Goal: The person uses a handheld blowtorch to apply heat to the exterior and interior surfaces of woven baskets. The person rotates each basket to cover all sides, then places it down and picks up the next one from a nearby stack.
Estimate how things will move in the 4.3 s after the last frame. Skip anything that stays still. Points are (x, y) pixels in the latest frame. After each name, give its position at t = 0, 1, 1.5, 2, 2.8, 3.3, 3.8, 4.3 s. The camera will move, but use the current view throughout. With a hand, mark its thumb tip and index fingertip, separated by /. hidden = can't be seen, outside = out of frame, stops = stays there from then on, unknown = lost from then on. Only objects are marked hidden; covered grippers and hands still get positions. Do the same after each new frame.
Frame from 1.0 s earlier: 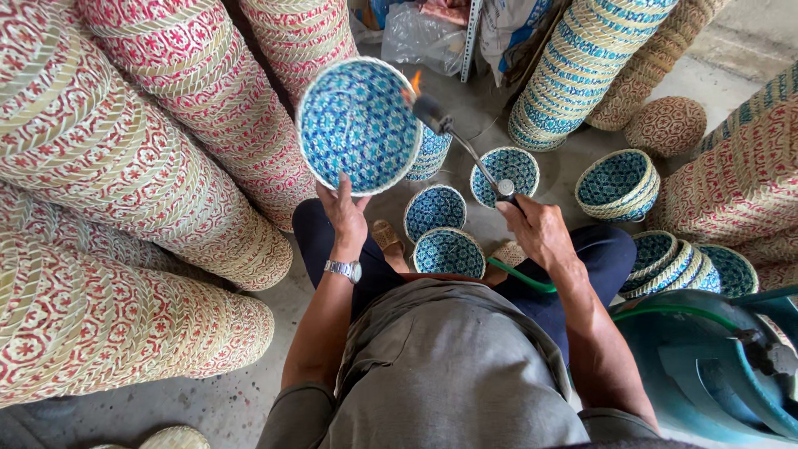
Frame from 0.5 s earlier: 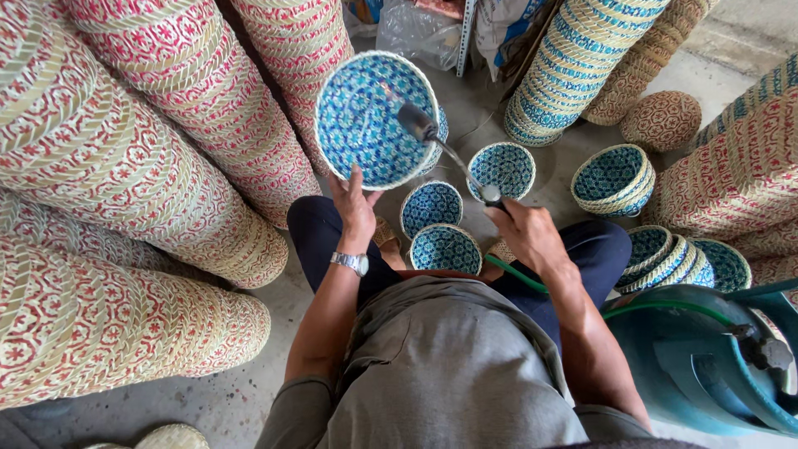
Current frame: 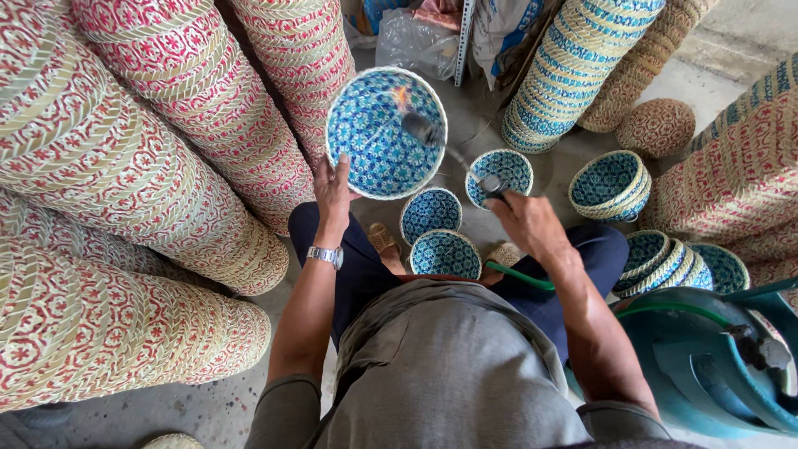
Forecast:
gas blowtorch: (465, 166) (445, 162) (466, 165) (484, 151) (496, 126) (482, 167) (500, 122) (515, 83)
blue patterned woven basket: (385, 133) (390, 150) (350, 137) (397, 149) (431, 164) (346, 134) (371, 126) (415, 106)
left hand: (344, 158)/(342, 150) (348, 173)/(351, 168) (355, 184)/(338, 176) (365, 189)/(366, 183) (432, 227)/(428, 223) (309, 159)/(316, 145) (325, 160)/(337, 148) (371, 134)/(379, 125)
right hand: (491, 207)/(501, 207) (470, 201)/(483, 204) (492, 214)/(499, 225) (498, 202)/(513, 207) (494, 176)/(501, 190) (509, 209)/(516, 224) (519, 175)/(524, 195) (523, 126)/(525, 146)

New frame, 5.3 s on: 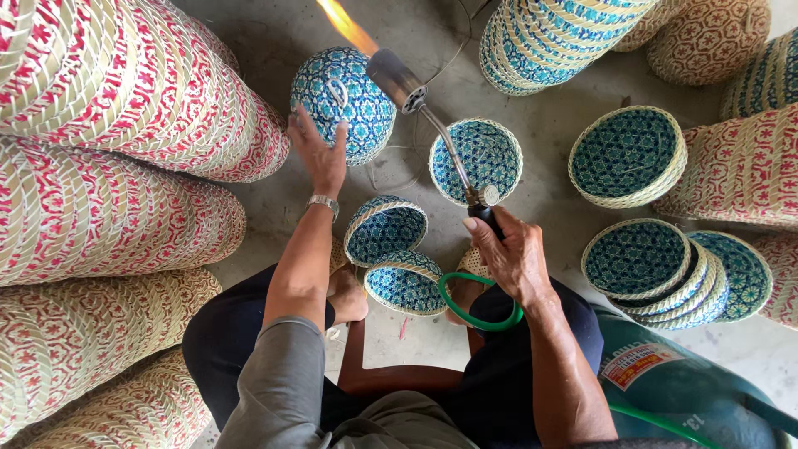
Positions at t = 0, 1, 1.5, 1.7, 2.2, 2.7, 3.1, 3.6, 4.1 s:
gas blowtorch: (450, 147) (459, 174) (428, 288) (432, 321) (440, 354) (408, 396) (471, 384) (506, 310) (460, 373)
blue patterned woven basket: (342, 102) (361, 125) stops
blue patterned woven basket: (385, 231) (349, 225) (282, 192) (278, 192) (301, 241) (319, 254) (297, 256) (384, 351) (390, 315)
left hand: (342, 123)/(293, 106) (317, 239)/(305, 211) (280, 259)/(242, 236) (277, 267)/(240, 245) (277, 314)/(223, 284) (289, 326)/(241, 292) (302, 345)/(264, 312) (304, 414)/(264, 359) (311, 333)/(317, 318)
right hand: (466, 222)/(476, 234) (476, 239)/(482, 242) (464, 350)/(473, 338) (468, 382)/(480, 370) (481, 417)/(494, 418) outside/(458, 438) outside/(486, 444) (470, 380)/(504, 375) (475, 440)/(497, 426)

